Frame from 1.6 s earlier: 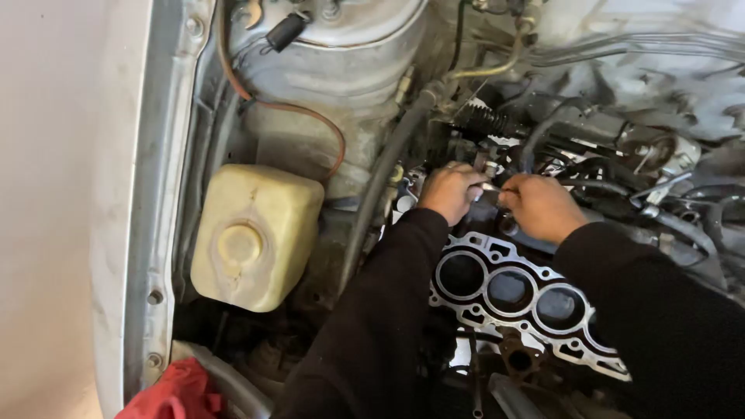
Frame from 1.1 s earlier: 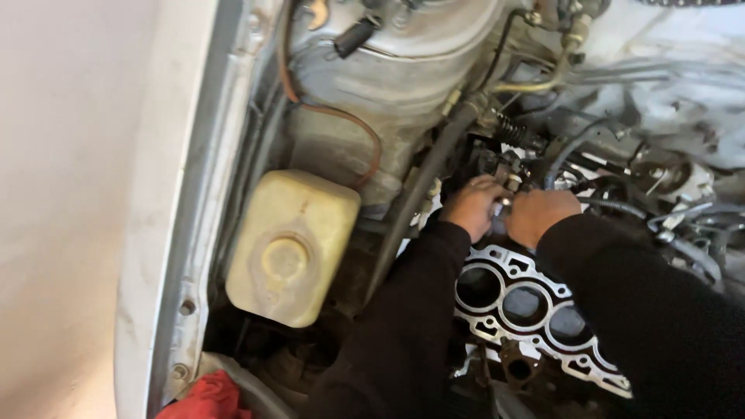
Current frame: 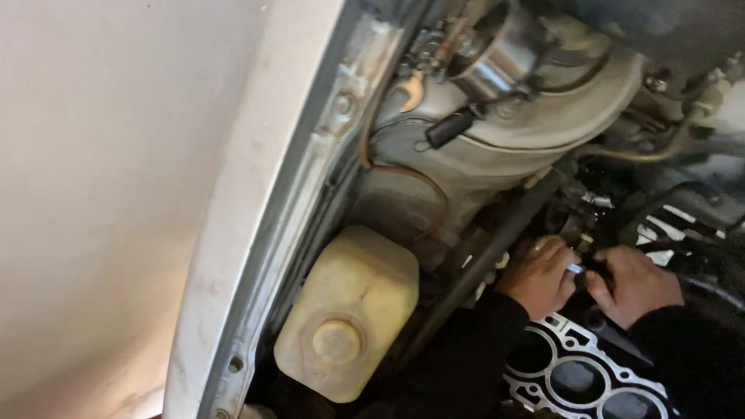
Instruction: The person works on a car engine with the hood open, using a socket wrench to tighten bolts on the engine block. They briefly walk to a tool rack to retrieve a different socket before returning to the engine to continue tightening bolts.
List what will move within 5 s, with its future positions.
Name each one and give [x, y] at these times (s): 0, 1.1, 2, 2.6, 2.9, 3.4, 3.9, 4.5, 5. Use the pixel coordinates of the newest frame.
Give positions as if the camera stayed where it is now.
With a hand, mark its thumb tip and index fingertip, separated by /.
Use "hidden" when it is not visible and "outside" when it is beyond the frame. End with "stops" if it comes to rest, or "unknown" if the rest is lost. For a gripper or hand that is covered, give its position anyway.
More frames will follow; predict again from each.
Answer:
socket ratchet wrench with orange handle: [584, 270] [559, 274] [610, 285] [597, 281] [592, 279] [555, 286] [604, 279] [583, 275] [608, 286]
left hand: [567, 276]/[568, 262] [573, 283]/[569, 262] [580, 275]/[578, 252] [578, 285]/[584, 258] [576, 279]/[582, 256] [568, 274]/[574, 254] [578, 274]/[584, 255] [576, 278]/[581, 261] [578, 271]/[582, 254]
right hand: [591, 274]/[603, 256] [550, 279]/[564, 265] [617, 292]/[628, 293] [579, 298]/[596, 285] [573, 295]/[588, 284] [557, 288]/[570, 287] [641, 292]/[639, 295] [638, 292]/[636, 294] [635, 294]/[642, 301]

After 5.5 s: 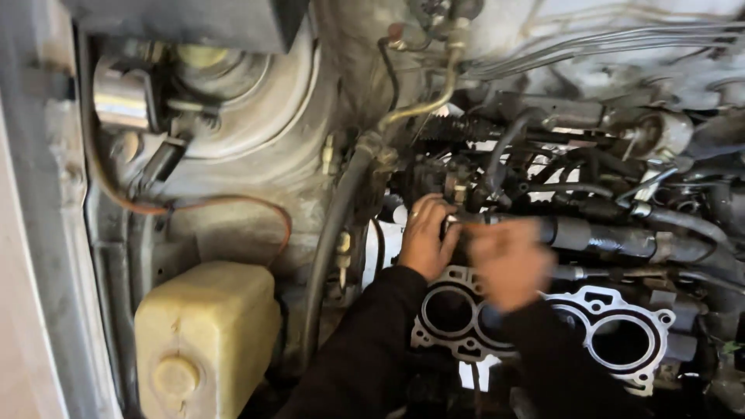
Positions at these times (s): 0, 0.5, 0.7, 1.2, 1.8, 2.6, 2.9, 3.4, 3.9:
socket ratchet wrench with orange handle: [470, 227] [476, 216] [497, 215] [560, 351] [608, 337] [581, 317] [480, 222] [464, 226] [449, 229]
left hand: [459, 229]/[454, 214] [456, 218]/[454, 198] [467, 212]/[471, 190] [504, 298]/[518, 273] [447, 227]/[432, 222] [522, 283]/[534, 250] [471, 234]/[478, 213] [445, 231]/[450, 218] [450, 225]/[450, 206]
right hand: [465, 250]/[470, 241] [472, 227]/[481, 219] [494, 223]/[503, 213] [560, 367]/[553, 316] [603, 355]/[599, 307] [577, 329]/[585, 293] [490, 230]/[499, 214] [436, 230]/[442, 217] [448, 234]/[456, 222]

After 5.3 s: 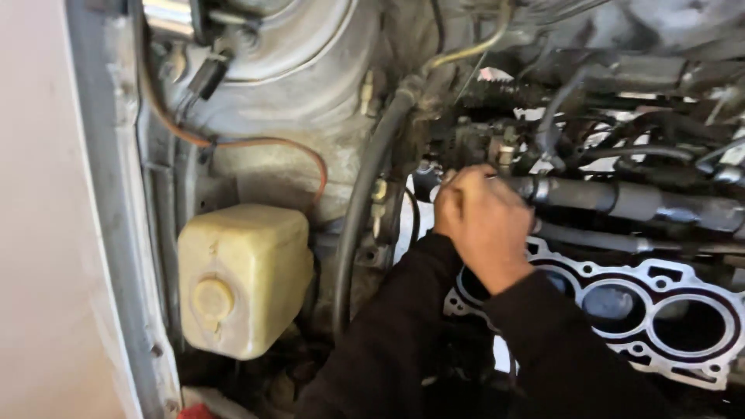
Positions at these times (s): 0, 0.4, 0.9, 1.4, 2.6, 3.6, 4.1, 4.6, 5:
socket ratchet wrench with orange handle: hidden hidden [510, 192] hidden [508, 184] [480, 204] [502, 185] [537, 182] [531, 187]
left hand: [492, 194]/[498, 181] [499, 199]/[489, 180] [503, 205]/[493, 177] [499, 194]/[494, 177] [498, 189]/[492, 172] [501, 209]/[500, 191] [500, 187]/[494, 170] stops
right hand: [452, 192]/[465, 186] [524, 186]/[533, 187] [495, 190]/[528, 179] [466, 177]/[478, 180] [528, 183]/[529, 187] [474, 193]/[481, 191] [515, 189]/[528, 195] [576, 177]/[579, 179] [543, 193]/[555, 185]

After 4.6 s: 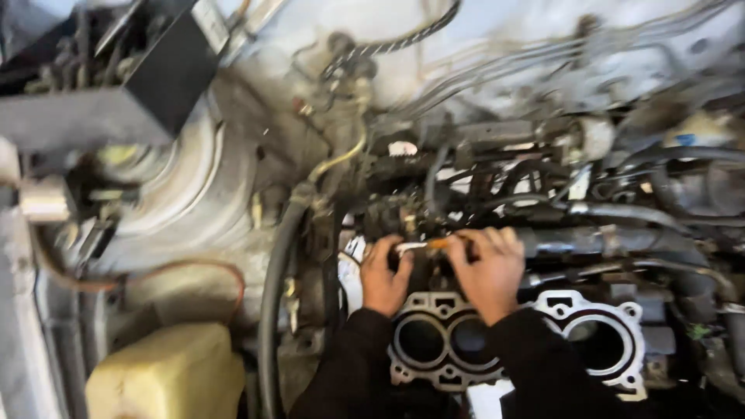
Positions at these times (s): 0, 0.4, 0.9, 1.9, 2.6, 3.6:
socket ratchet wrench with orange handle: [433, 243] [427, 249] [404, 245] [561, 248] [551, 251] [553, 252]
left hand: [407, 256]/[399, 243] [407, 254]/[398, 240] [405, 251]/[397, 240] [409, 248]/[389, 254] [401, 253]/[396, 252] [415, 255]/[391, 259]
right hand: [455, 237]/[459, 237] [430, 256]/[440, 247] [418, 249]/[412, 229] [559, 254]/[563, 235] [553, 258]/[557, 235] [552, 257]/[556, 236]

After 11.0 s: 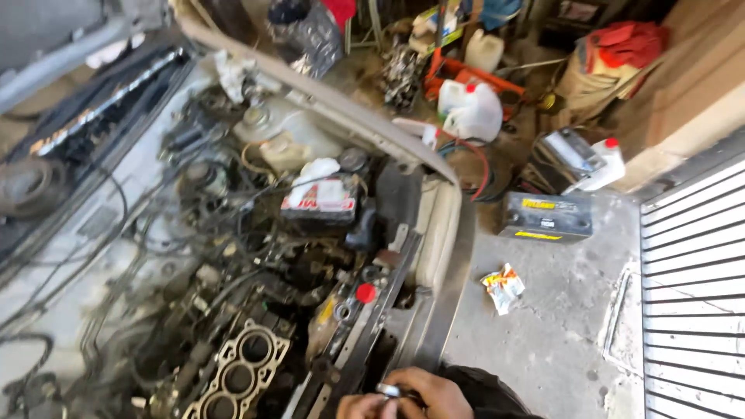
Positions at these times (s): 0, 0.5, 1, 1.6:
socket ratchet wrench with orange handle: [398, 393] [500, 293] [577, 205] [595, 132]
right hand: [402, 401]/[394, 384] [511, 293]/[504, 281] [587, 210]/[574, 201] [597, 135]/[591, 130]

